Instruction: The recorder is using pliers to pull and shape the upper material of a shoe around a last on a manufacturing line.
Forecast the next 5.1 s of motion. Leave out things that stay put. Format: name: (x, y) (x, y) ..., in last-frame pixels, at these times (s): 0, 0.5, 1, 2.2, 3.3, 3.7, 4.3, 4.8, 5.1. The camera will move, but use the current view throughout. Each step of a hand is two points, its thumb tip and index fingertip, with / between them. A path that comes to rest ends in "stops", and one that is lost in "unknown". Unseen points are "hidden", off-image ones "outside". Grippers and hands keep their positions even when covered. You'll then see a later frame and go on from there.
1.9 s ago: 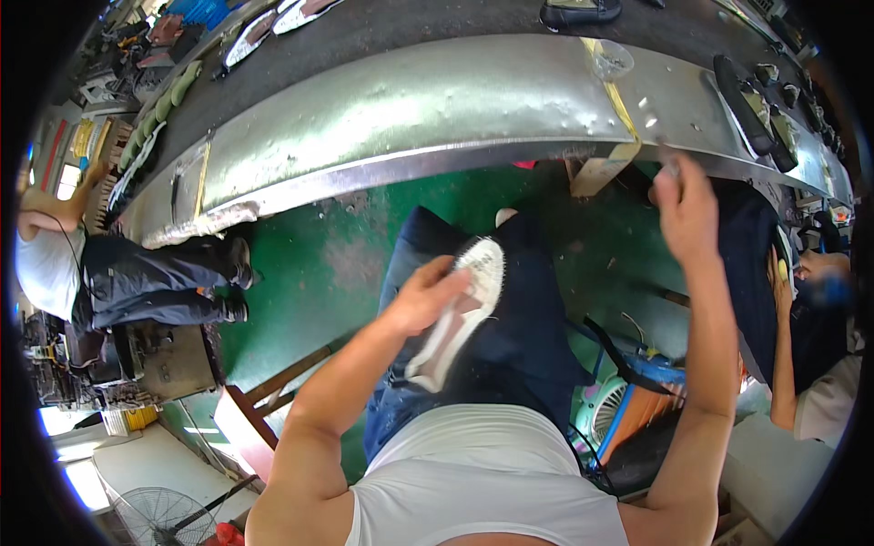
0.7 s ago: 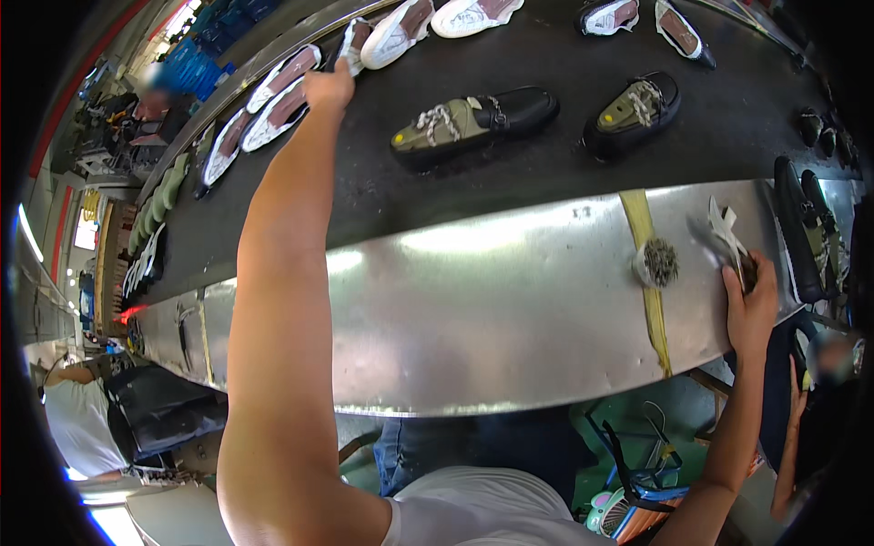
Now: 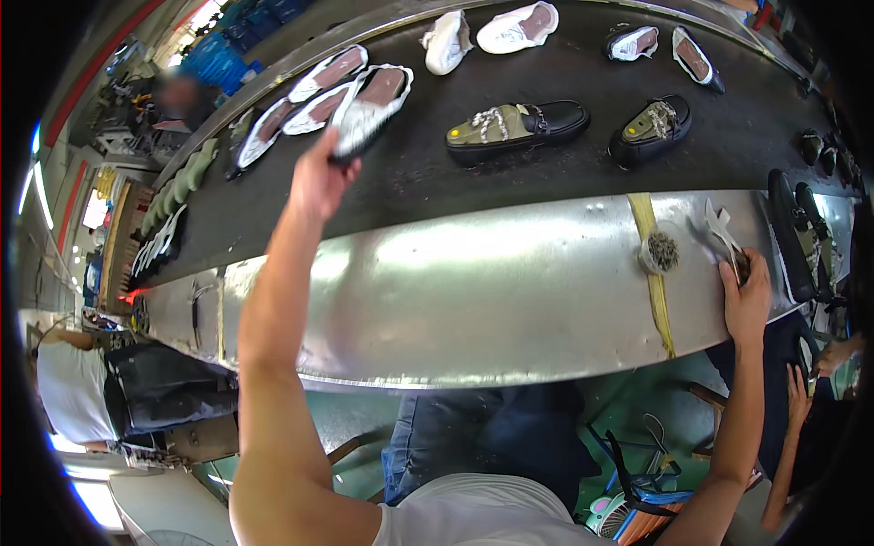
metal lasting pliers: (727, 242) (671, 372) (545, 448) (506, 502) outside (540, 545) (510, 521) (498, 510) (490, 505)
black and olive loafer on last: (369, 111) (485, 493) (498, 497) (475, 500) (480, 542) (482, 538) outside (475, 542) (477, 527)
left hand: (333, 130)/(347, 136) (461, 528)/(445, 457) (533, 482)/(524, 447) (467, 476)/(469, 451) outside/(472, 533) outside/(472, 527) outside outside/(460, 528) (480, 538)/(466, 509)
right hand: (728, 264)/(746, 253) (657, 400)/(675, 371) (550, 471)/(558, 455) (500, 518)/(500, 511) outside/(538, 544) outside (492, 541)/(496, 524) (482, 530)/(487, 514) outside/(493, 507)

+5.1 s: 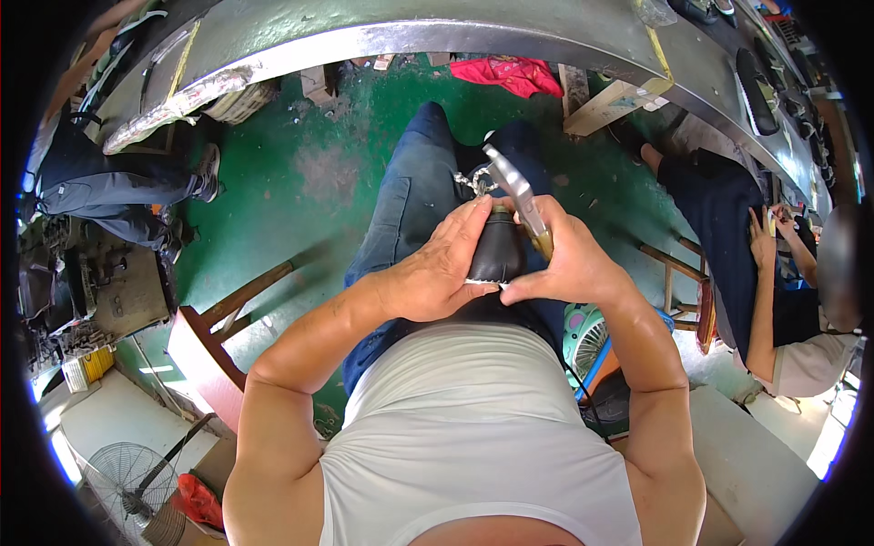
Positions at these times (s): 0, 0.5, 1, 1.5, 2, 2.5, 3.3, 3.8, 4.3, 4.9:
metal lasting pliers: (519, 198) (552, 141) (528, 205) (557, 204) (534, 249) (505, 261) (550, 175) (522, 233) (577, 241) (542, 251)
black and olive loafer on last: (496, 248) (509, 204) (488, 213) (503, 214) (513, 224) (503, 211) (515, 205) (507, 218) (516, 192) (512, 234)
left hand: (487, 291)/(490, 199) (496, 238)/(476, 180) (464, 215)/(472, 208) (488, 238)/(497, 200) (493, 273)/(473, 204) (459, 209)/(464, 204) (501, 236)/(514, 198) (485, 259)/(470, 200) (534, 196)/(533, 95) (489, 237)/(487, 236)
right hand: (503, 288)/(517, 211) (519, 207)/(552, 160) (505, 237)/(518, 224) (543, 245)/(542, 234) (559, 266)/(551, 235) (522, 296)/(520, 280) (547, 217)/(559, 218) (533, 253)/(542, 246) (560, 269)/(560, 260) (555, 286)/(552, 251)

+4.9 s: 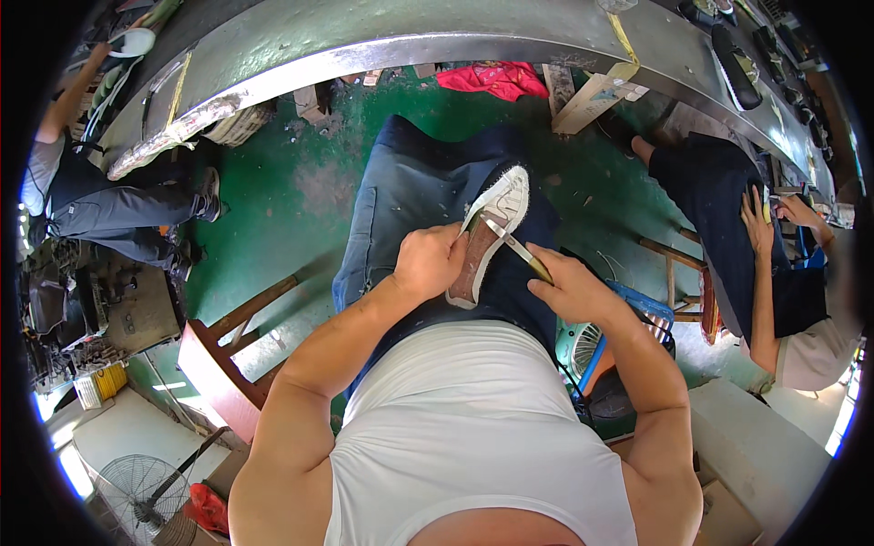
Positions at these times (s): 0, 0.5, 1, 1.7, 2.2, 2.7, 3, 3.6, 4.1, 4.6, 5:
metal lasting pliers: (518, 247) (498, 241) (508, 234) (523, 245) (512, 197) (490, 228) (493, 240) (670, 27) (657, 28) stops
black and olive loafer on last: (488, 233) (475, 233) (481, 228) (476, 231) (478, 232) (480, 231) (486, 228) (369, 66) outside outside outside
left hand: (465, 238)/(464, 237) (455, 212)/(470, 200) (476, 222)/(464, 188) (470, 223)/(483, 196) (474, 235)/(473, 192) (464, 274)/(450, 220) (467, 261)/(455, 209) (332, 34)/(377, 39) outside outside outside
right hand: (532, 280)/(527, 246) (511, 271)/(516, 259) (514, 267)/(515, 257) (526, 265)/(518, 275) (518, 213)/(530, 238) (504, 256)/(522, 256) (509, 265)/(519, 267) (672, 46)/(684, 47) (668, 44)/(683, 44) stops

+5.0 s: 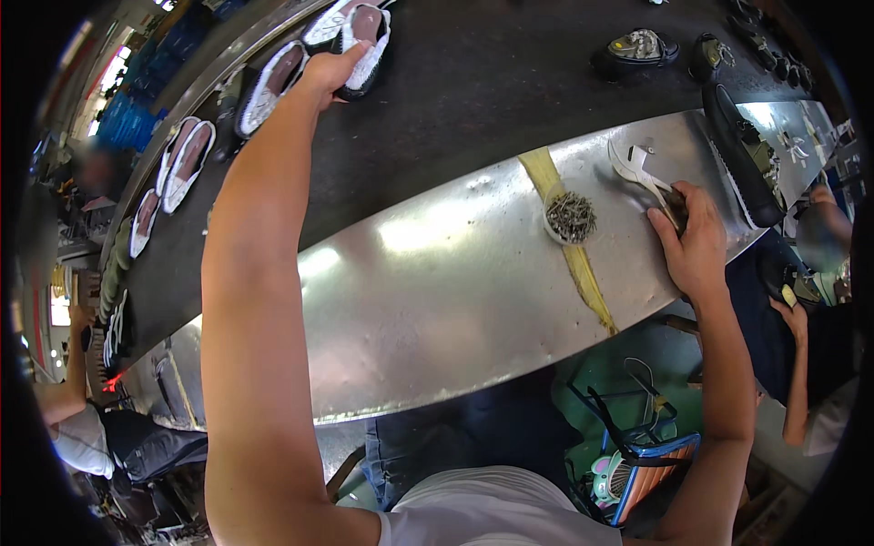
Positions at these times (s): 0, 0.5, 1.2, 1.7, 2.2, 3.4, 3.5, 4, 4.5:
metal lasting pliers: (646, 180) (656, 167) (514, 433) (509, 428) (557, 470) (481, 480) (489, 510) (505, 508) (499, 497)
black and olive loafer on last: (362, 48) (412, 450) (481, 470) (485, 467) (481, 465) (464, 471) (455, 475) (490, 521) (488, 515)
left hand: (368, 46)/(351, 62) (410, 518)/(379, 447) (490, 465)/(481, 446) (521, 452)/(516, 426) (472, 476)/(456, 441) (439, 478)/(436, 445) (431, 489)/(414, 452) outside/(468, 536) (496, 538)/(467, 529)
right hand: (658, 213)/(678, 189) (669, 202)/(687, 177) (527, 455)/(531, 436) (533, 438)/(532, 427) (550, 493)/(547, 479) (509, 498)/(509, 483) (513, 523)/(505, 510) (492, 530)/(491, 514) (487, 522)/(487, 503)

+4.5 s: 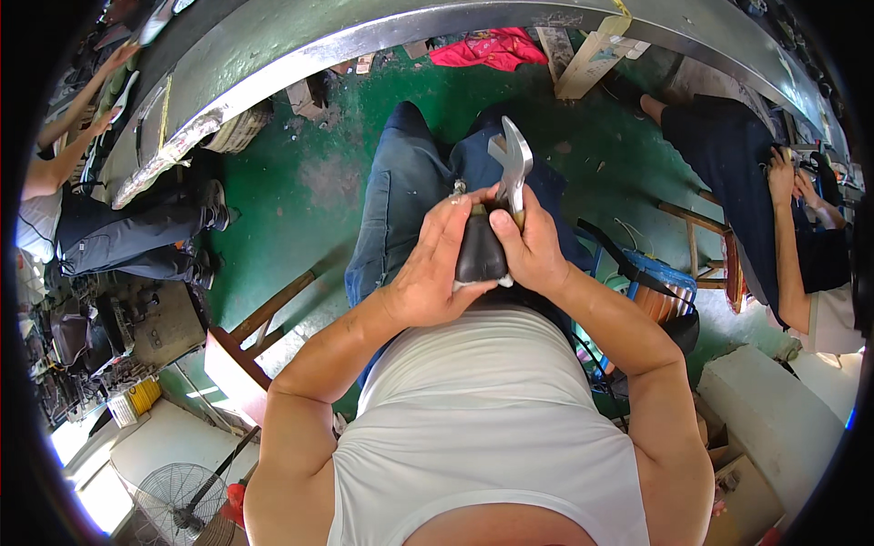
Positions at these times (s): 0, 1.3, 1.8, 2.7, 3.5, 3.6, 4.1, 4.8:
metal lasting pliers: (513, 169) (525, 228) (526, 228) (504, 200) (546, 213) (534, 181) (495, 144) (544, 192)
black and olive loafer on last: (481, 246) (487, 211) (478, 210) (482, 210) stops
left hand: (489, 281)/(469, 193) (470, 194)/(459, 196) (467, 186)/(464, 176) (459, 175)/(461, 165) (485, 189)/(489, 154) (488, 184)/(465, 155) (499, 188)/(466, 159) (498, 188)/(472, 162)
right hand: (492, 211)/(491, 193) (534, 262)/(534, 256) (530, 254)/(526, 257) (520, 231)/(534, 233) (545, 217)/(538, 232) (535, 188)/(533, 211) (518, 166)/(536, 182) (548, 224)/(563, 230)

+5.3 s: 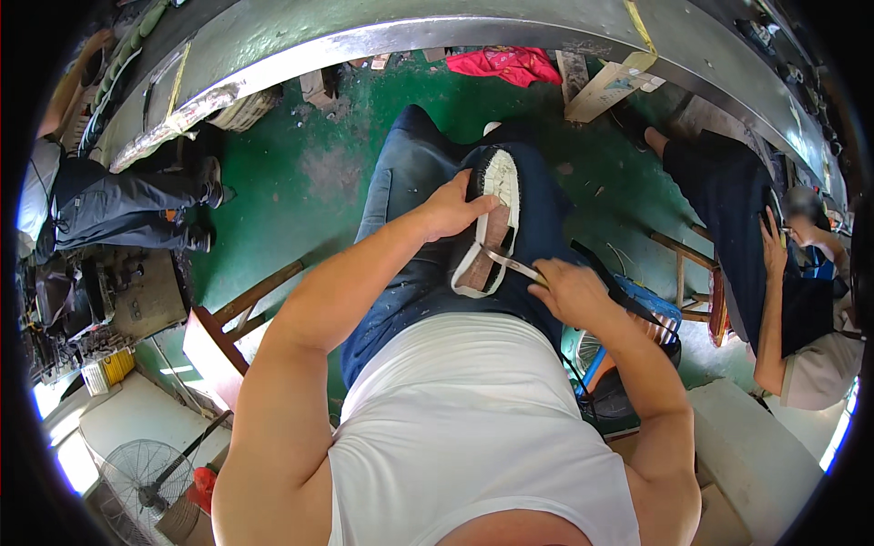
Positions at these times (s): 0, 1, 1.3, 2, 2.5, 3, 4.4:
metal lasting pliers: (515, 266) (513, 246) (558, 250) (518, 239) (507, 235) (484, 238) (491, 238)
black and olive loafer on last: (488, 222) (491, 217) (477, 200) (485, 216) stops
left hand: (499, 204)/(483, 176) (489, 245)/(450, 179) (454, 145)/(485, 153) (464, 211)/(471, 207) (474, 259)/(465, 196) (470, 266)/(466, 199) (445, 192)/(468, 197)
right hand: (533, 290)/(541, 274) (523, 272)/(533, 273) (564, 248)/(545, 265) (530, 268)/(534, 255) (539, 254)/(531, 217) (511, 267)/(510, 257) (509, 268)/(513, 253)

